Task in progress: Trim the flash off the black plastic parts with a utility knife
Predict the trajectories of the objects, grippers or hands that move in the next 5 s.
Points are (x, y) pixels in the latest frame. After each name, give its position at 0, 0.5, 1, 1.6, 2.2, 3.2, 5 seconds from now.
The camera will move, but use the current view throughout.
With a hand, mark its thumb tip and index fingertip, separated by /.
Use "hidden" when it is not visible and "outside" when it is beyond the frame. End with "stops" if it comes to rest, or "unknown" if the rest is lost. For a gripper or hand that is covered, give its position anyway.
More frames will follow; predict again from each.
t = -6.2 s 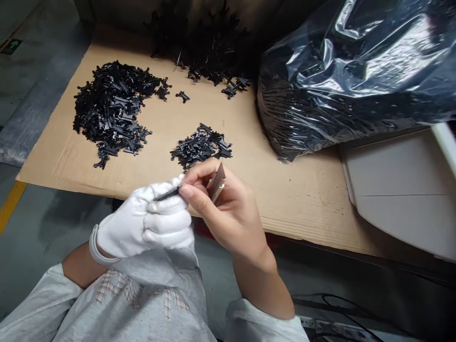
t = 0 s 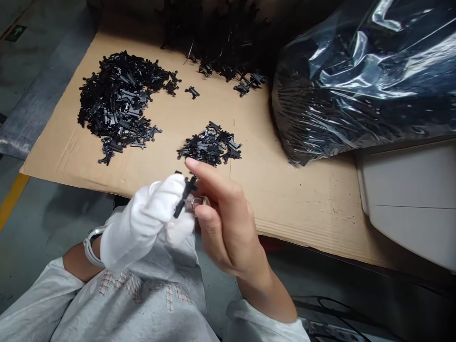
metal utility knife: (199, 202) (201, 209) (237, 201) (225, 171) (190, 157) (175, 184) (209, 172)
black plastic part: hidden hidden (191, 203) (188, 169) hidden hidden hidden
right hand: (198, 209)/(182, 161) (185, 214)/(166, 176) (190, 202)/(179, 182) (195, 159)/(188, 160) (149, 146)/(147, 150) (170, 189)/(158, 146) (179, 168)/(179, 178)

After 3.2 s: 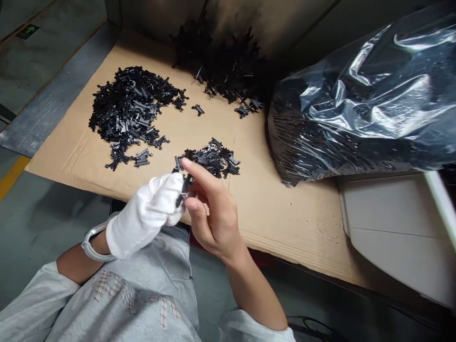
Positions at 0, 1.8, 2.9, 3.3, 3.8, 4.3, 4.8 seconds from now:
metal utility knife: (188, 196) (217, 186) (158, 163) (191, 183) (189, 205) (198, 219) (200, 222)
black plastic part: hidden hidden (147, 155) (165, 173) (178, 204) (185, 224) (186, 224)
left hand: (181, 182)/(175, 205) (183, 181)/(173, 222) (105, 133)/(114, 148) (159, 170)/(162, 158) (184, 166)/(187, 201) (188, 187)/(203, 216) (190, 184)/(197, 221)
right hand: (182, 200)/(175, 159) (189, 180)/(188, 190) (154, 159)/(151, 162) (165, 182)/(170, 185) (178, 216)/(164, 175) (188, 234)/(171, 196) (187, 235)/(171, 193)

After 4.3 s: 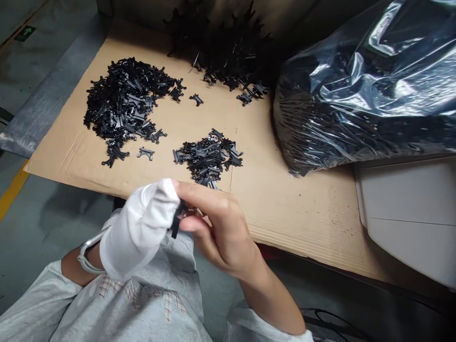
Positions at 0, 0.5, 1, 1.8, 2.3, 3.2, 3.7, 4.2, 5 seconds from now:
metal utility knife: (188, 214) (191, 217) (190, 219) (193, 219) (198, 218) (197, 226) (221, 218) (232, 203) (151, 149)
black plastic part: (178, 219) (179, 219) (179, 219) (180, 218) (181, 223) (183, 228) (186, 221) (176, 204) hidden
left hand: (181, 181)/(196, 210) (182, 177)/(190, 216) (184, 177)/(183, 214) (186, 176)/(184, 213) (188, 183)/(187, 219) (185, 184)/(183, 227) (191, 186)/(205, 208) (196, 188)/(172, 211) (144, 162)/(139, 181)
right hand: (178, 229)/(160, 191) (177, 230)/(160, 187) (184, 236)/(167, 186) (190, 238)/(170, 187) (183, 233)/(166, 200) (181, 239)/(163, 200) (182, 227)/(184, 201) (184, 196)/(183, 203) (155, 152)/(154, 160)

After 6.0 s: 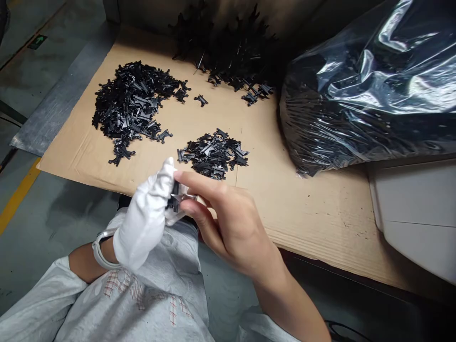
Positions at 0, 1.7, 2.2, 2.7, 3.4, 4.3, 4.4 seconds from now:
metal utility knife: (185, 198) (200, 214) (217, 211) (233, 197) (242, 188) (238, 162) (228, 139)
black plastic part: (175, 195) (179, 212) (189, 212) (183, 199) (191, 196) (203, 169) hidden
left hand: (179, 170)/(188, 168) (184, 172)/(184, 191) (191, 167)/(201, 196) (196, 195)/(183, 206) (202, 191)/(176, 210) (172, 180)/(158, 196) (157, 197)/(146, 212)
right hand: (179, 203)/(164, 180) (184, 219)/(174, 196) (186, 222)/(194, 200) (191, 191)/(189, 192) (202, 179)/(206, 193) (203, 156)/(215, 169) (213, 143)/(213, 148)

